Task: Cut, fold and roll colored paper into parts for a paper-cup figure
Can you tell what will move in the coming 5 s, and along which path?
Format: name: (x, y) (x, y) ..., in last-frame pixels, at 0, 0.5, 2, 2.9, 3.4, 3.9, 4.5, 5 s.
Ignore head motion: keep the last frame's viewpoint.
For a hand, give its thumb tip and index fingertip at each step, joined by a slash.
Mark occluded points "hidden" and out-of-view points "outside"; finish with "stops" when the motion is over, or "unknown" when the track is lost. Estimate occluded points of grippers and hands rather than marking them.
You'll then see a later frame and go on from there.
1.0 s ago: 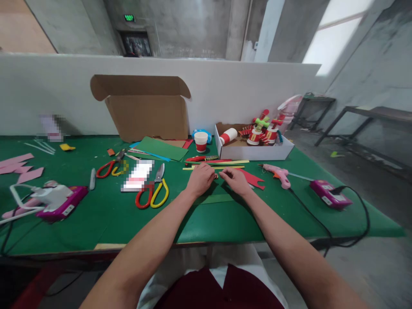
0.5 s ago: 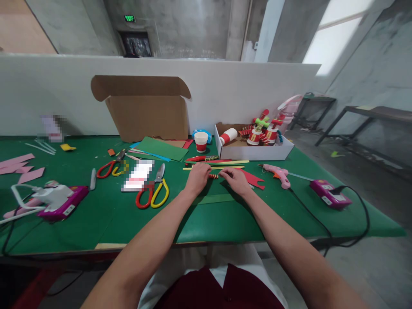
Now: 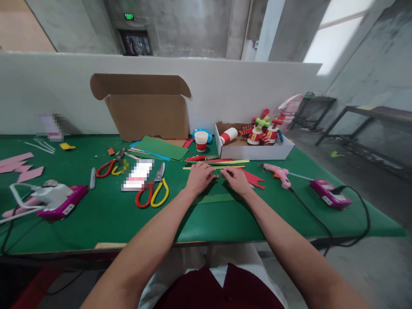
left hand: (215, 175)/(215, 172) (214, 174)/(213, 177) (206, 162)/(205, 166) (201, 167)/(203, 168) (206, 179)/(207, 175) (211, 176)/(211, 173) (210, 176)/(210, 172) (208, 179)/(210, 180)
right hand: (221, 171)/(223, 178) (220, 171)/(222, 178) (210, 182)/(210, 184) (215, 178)/(214, 182) (217, 175)/(217, 177) (215, 173)/(214, 177) (220, 171)/(221, 175) (222, 170)/(222, 174)

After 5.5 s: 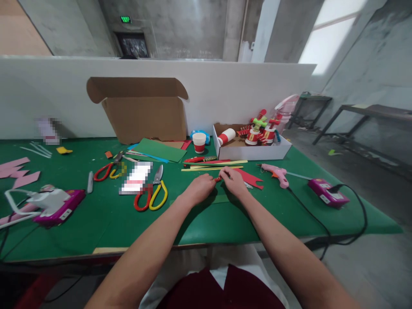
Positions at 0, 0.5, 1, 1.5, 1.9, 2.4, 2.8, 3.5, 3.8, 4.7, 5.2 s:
small red-and-green striped paper roll: (218, 179) (215, 180) (212, 181) (211, 180) (213, 180) (217, 179) (215, 181) (212, 176) (211, 177) (204, 159) (201, 156)
left hand: (213, 186)/(213, 192) (211, 176)/(211, 179) (215, 173)/(210, 178) (216, 173)/(210, 177) (216, 172)/(209, 176) (202, 167)/(201, 171) (205, 183)/(209, 178) (212, 179)/(215, 175) (211, 179)/(211, 177) (198, 158)/(199, 158) (197, 157)/(197, 157)
right hand: (221, 173)/(221, 178) (218, 173)/(219, 178) (213, 176)/(210, 177) (212, 176)/(211, 178) (214, 175)/(215, 178) (219, 169)/(222, 176) (215, 183)/(212, 179) (213, 175)/(215, 175) (213, 175)/(216, 176) (217, 172)/(217, 175) (217, 174)/(217, 178)

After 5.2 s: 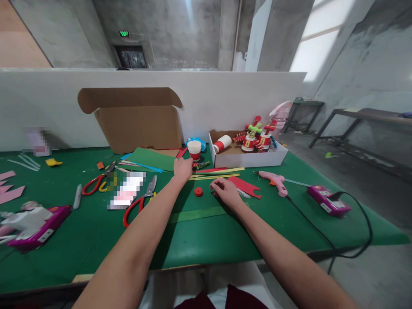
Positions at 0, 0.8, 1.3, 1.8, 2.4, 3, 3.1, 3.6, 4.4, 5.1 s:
left hand: (192, 166)/(193, 165) (201, 197)/(197, 192) (201, 192)/(203, 189) (208, 202)/(208, 207) (205, 184)/(202, 188) (207, 187)/(206, 190) (208, 186)/(207, 189) (205, 183)/(207, 188) (208, 197)/(208, 201) (206, 186)/(205, 190)
right hand: (212, 184)/(212, 188) (212, 179)/(210, 182) (215, 177)/(216, 185) (213, 180)/(214, 187) (201, 189)/(202, 183) (204, 185)/(204, 189) (207, 184)/(205, 188) (206, 181)/(206, 185) (211, 177)/(211, 183) (203, 188)/(202, 189)

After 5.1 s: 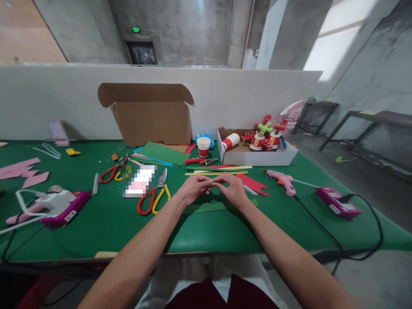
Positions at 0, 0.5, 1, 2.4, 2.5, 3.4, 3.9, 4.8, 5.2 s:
left hand: (216, 180)/(214, 185) (210, 195)/(210, 196) (213, 199)/(213, 203) (213, 181)/(213, 183) (213, 180)/(213, 183) (214, 181)/(212, 183) (215, 184)/(209, 185) (211, 175)/(209, 180) (211, 197)/(214, 199)
right hand: (212, 182)/(212, 183) (219, 176)/(217, 179) (218, 176)/(216, 181) (215, 180)/(215, 183) (215, 179)/(216, 182) (219, 174)/(218, 179) (212, 185)/(211, 179) (220, 177)/(221, 182) (218, 176)/(216, 176)

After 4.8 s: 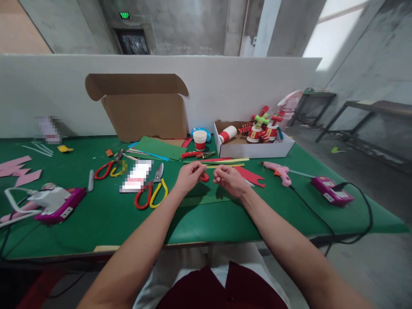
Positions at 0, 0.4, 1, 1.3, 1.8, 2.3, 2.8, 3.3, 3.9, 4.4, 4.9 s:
left hand: (207, 168)/(206, 173) (209, 190)/(211, 192) (211, 178)/(210, 180) (209, 171)/(206, 174) (212, 175)/(209, 177) (211, 173)/(211, 176) (213, 173)/(210, 177) (213, 171)/(209, 178) (211, 172)/(209, 175) (208, 188)/(210, 192) (210, 173)/(208, 177)
right hand: (216, 169)/(218, 175) (215, 169)/(213, 169) (214, 171)/(214, 175) (211, 173)/(211, 173) (207, 176)/(207, 178) (213, 171)/(212, 174) (209, 175)/(207, 174) (212, 171)/(214, 174) (211, 169)/(217, 174) (212, 169)/(216, 175) (208, 176)/(209, 172)

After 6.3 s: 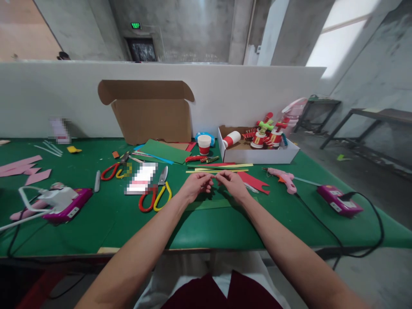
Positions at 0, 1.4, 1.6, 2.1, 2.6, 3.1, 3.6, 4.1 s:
left hand: (215, 174)/(215, 177) (210, 187)/(213, 180) (209, 185)/(212, 181) (208, 182)/(211, 173) (210, 179)/(213, 176) (209, 179)/(213, 177) (208, 179)/(213, 177) (211, 185)/(212, 186)

